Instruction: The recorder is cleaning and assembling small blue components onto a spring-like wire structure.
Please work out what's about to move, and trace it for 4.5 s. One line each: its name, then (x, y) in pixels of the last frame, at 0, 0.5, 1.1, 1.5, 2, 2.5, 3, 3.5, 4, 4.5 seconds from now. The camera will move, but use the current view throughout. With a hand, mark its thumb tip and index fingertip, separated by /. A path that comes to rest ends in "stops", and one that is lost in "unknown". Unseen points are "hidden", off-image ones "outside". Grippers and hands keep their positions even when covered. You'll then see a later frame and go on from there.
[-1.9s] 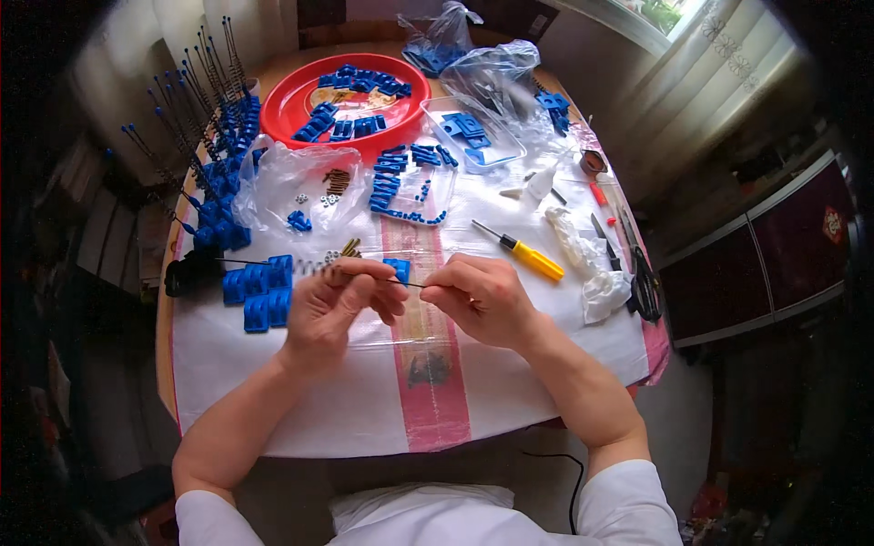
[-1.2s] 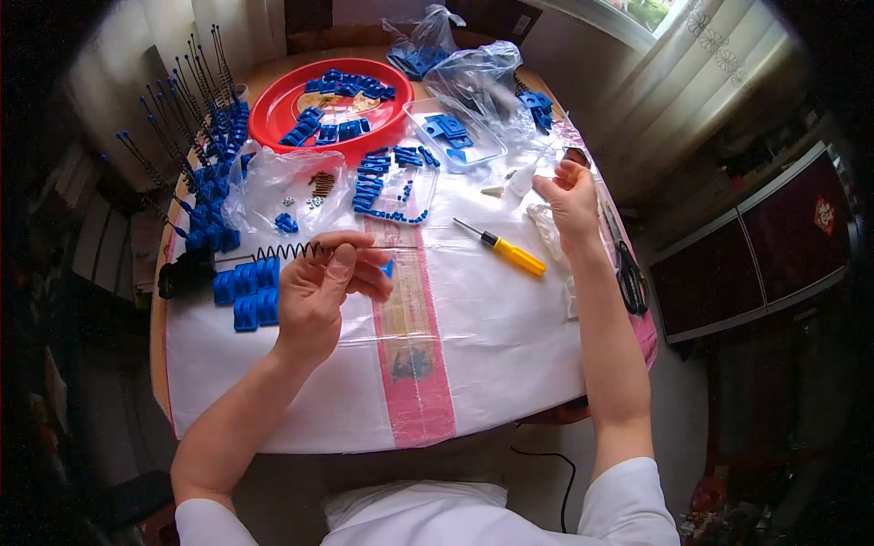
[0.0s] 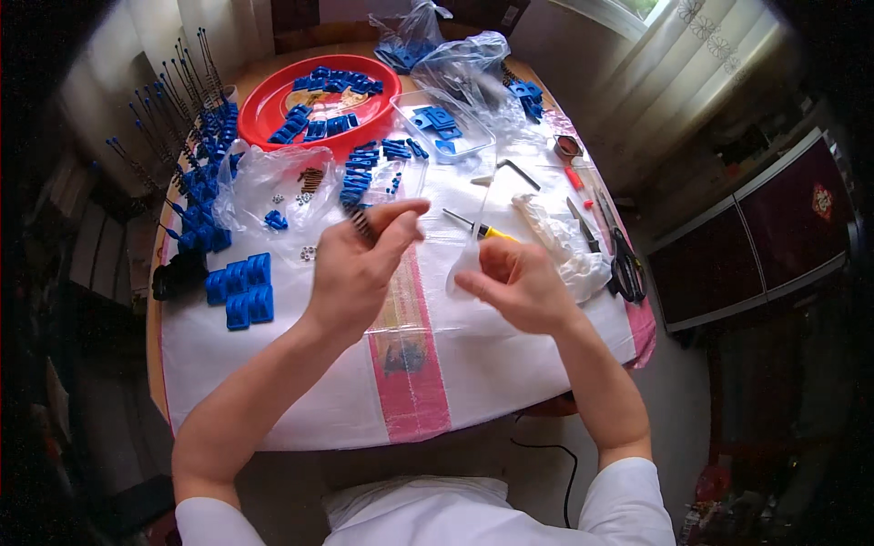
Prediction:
black coiled spring wire: (362, 224) (429, 182) (446, 198) (477, 227) (478, 241) (467, 224) (458, 218) (451, 215) (455, 216) (484, 235)
small white glue bottle with long nozzle: (464, 270) (466, 295) (487, 299) hidden hidden hidden hidden hidden hidden hidden
crumpled white tissue: (584, 277) (584, 277) (584, 277) (584, 277) (584, 277) (584, 277) (584, 277) (579, 286) (588, 242) (576, 252)
left hand: (413, 216)/(426, 208) (485, 191)/(494, 191) (514, 223)/(511, 225) (526, 240)/(525, 242) (532, 244)/(527, 243) (524, 235)/(516, 237) (523, 235)/(514, 235) (518, 231)/(512, 233) (522, 236)/(517, 234) (526, 247)/(519, 260)
right hand: (460, 277)/(468, 279) (454, 307)/(477, 301) (552, 249)/(554, 231) (546, 241)/(548, 224) (553, 237)/(554, 229) (587, 204)/(585, 199) (581, 235)/(579, 224) (581, 272)/(582, 268) (573, 238)/(570, 239) (551, 241)/(548, 231)

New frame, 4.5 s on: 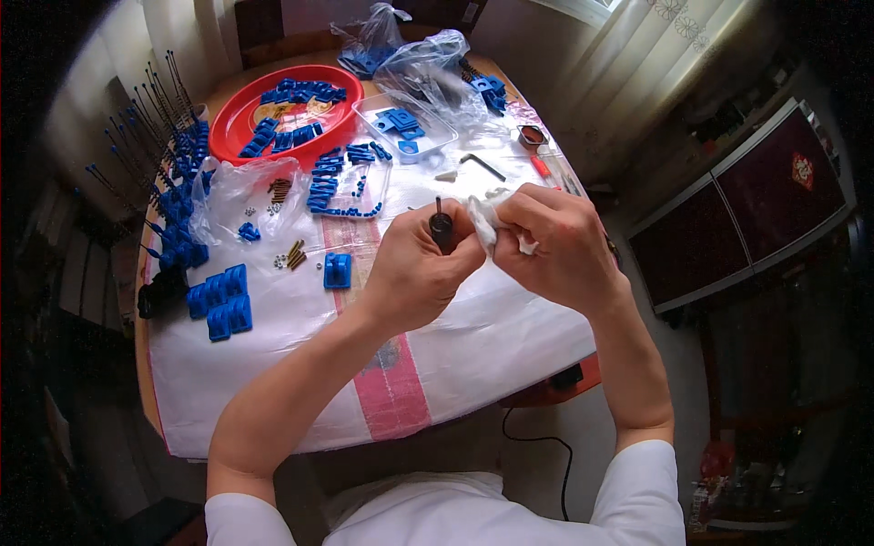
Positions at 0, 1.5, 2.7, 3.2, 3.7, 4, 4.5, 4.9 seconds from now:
black coiled spring wire: (441, 228) (413, 227) (406, 233) (403, 223) (392, 218) (396, 220) stops
crumpled white tissue: (486, 222) (487, 241) (485, 255) (492, 253) (545, 254) (530, 247) stops
left hand: (483, 235)/(478, 249) (477, 224)/(476, 229) (483, 235)/(474, 238) (481, 231)/(468, 237) (476, 227)/(467, 230) (475, 232)/(469, 238) (483, 233)/(484, 232) (475, 229)/(471, 235)
right hand: (507, 227)/(502, 217) (495, 225)/(491, 210) (498, 233)/(501, 227) (506, 223)/(510, 213) (539, 242)/(543, 236) (526, 223)/(524, 195) (503, 228)/(505, 220) (523, 212)/(528, 204)

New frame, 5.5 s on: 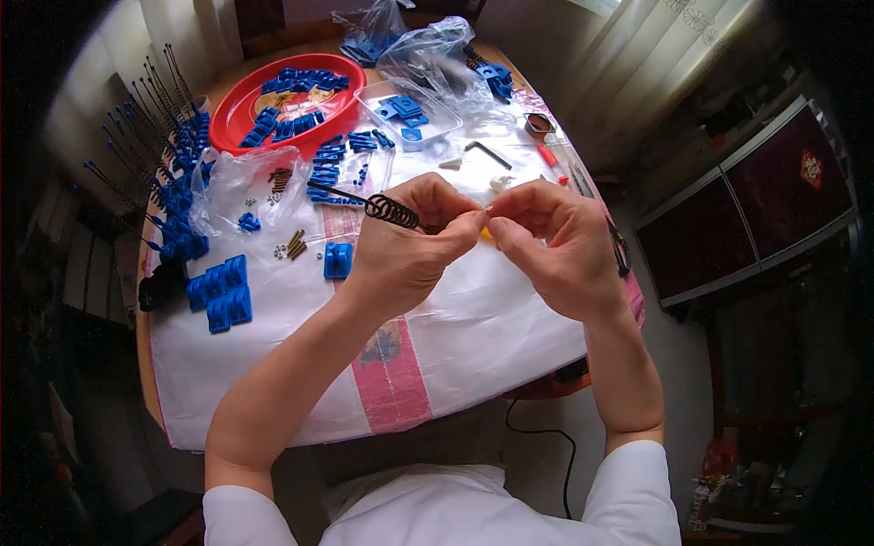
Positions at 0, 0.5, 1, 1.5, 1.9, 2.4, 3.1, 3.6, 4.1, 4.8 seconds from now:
black coiled spring wire: (396, 213) (397, 214) (396, 213) (395, 208) (396, 209) (396, 209) (391, 205) (392, 200) (370, 175) (337, 170)
crumpled white tissue: (535, 236) (535, 236) (535, 236) (535, 236) (535, 236) (535, 236) (535, 236) (535, 236) (547, 251) (583, 248)
left hand: (482, 215)/(474, 219) (485, 220)/(479, 222) (486, 218)/(482, 222) (480, 207)/(480, 217) (482, 207)/(483, 217) (482, 207)/(482, 218) (473, 195)/(473, 206) (473, 194)/(482, 196) (461, 183)/(469, 183) (426, 178)/(431, 182)
right hand: (495, 222)/(493, 215) (497, 214)/(494, 216) (534, 187)/(534, 193) (512, 205)/(512, 197) (494, 209)/(495, 200) (494, 211)/(494, 202) (557, 188)/(557, 192) (572, 213)/(566, 210) (564, 251)/(566, 241) (576, 232)/(572, 235)

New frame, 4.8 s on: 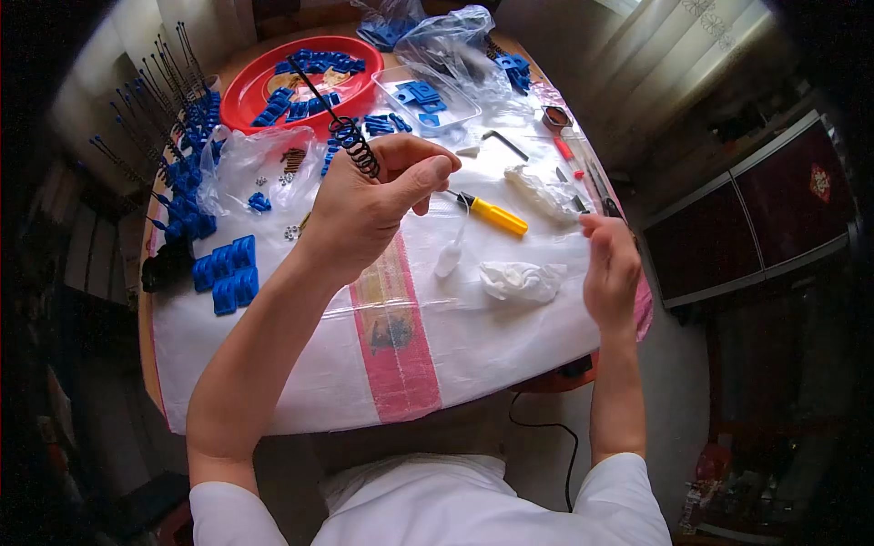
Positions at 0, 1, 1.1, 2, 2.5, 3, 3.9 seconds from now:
black coiled spring wire: (358, 150) (377, 143) (377, 144) (303, 167) (304, 171) (266, 148) (294, 169)
small white glue bottle with long nozzle: (449, 257) (450, 257) (452, 258) (461, 229) (448, 192) (483, 171) (500, 164)
left hand: (450, 163)/(454, 167) (469, 172)/(472, 166) (469, 173)/(471, 165) (331, 161)/(333, 175) (303, 194)/(314, 189) (294, 157)/(301, 157) (325, 178)/(336, 176)
right hand: (593, 227)/(587, 230) (462, 268)/(469, 236) (446, 276)/(453, 245) (454, 242)/(455, 222) (445, 204)/(442, 191) (480, 178)/(480, 167) (499, 164)/(494, 159)

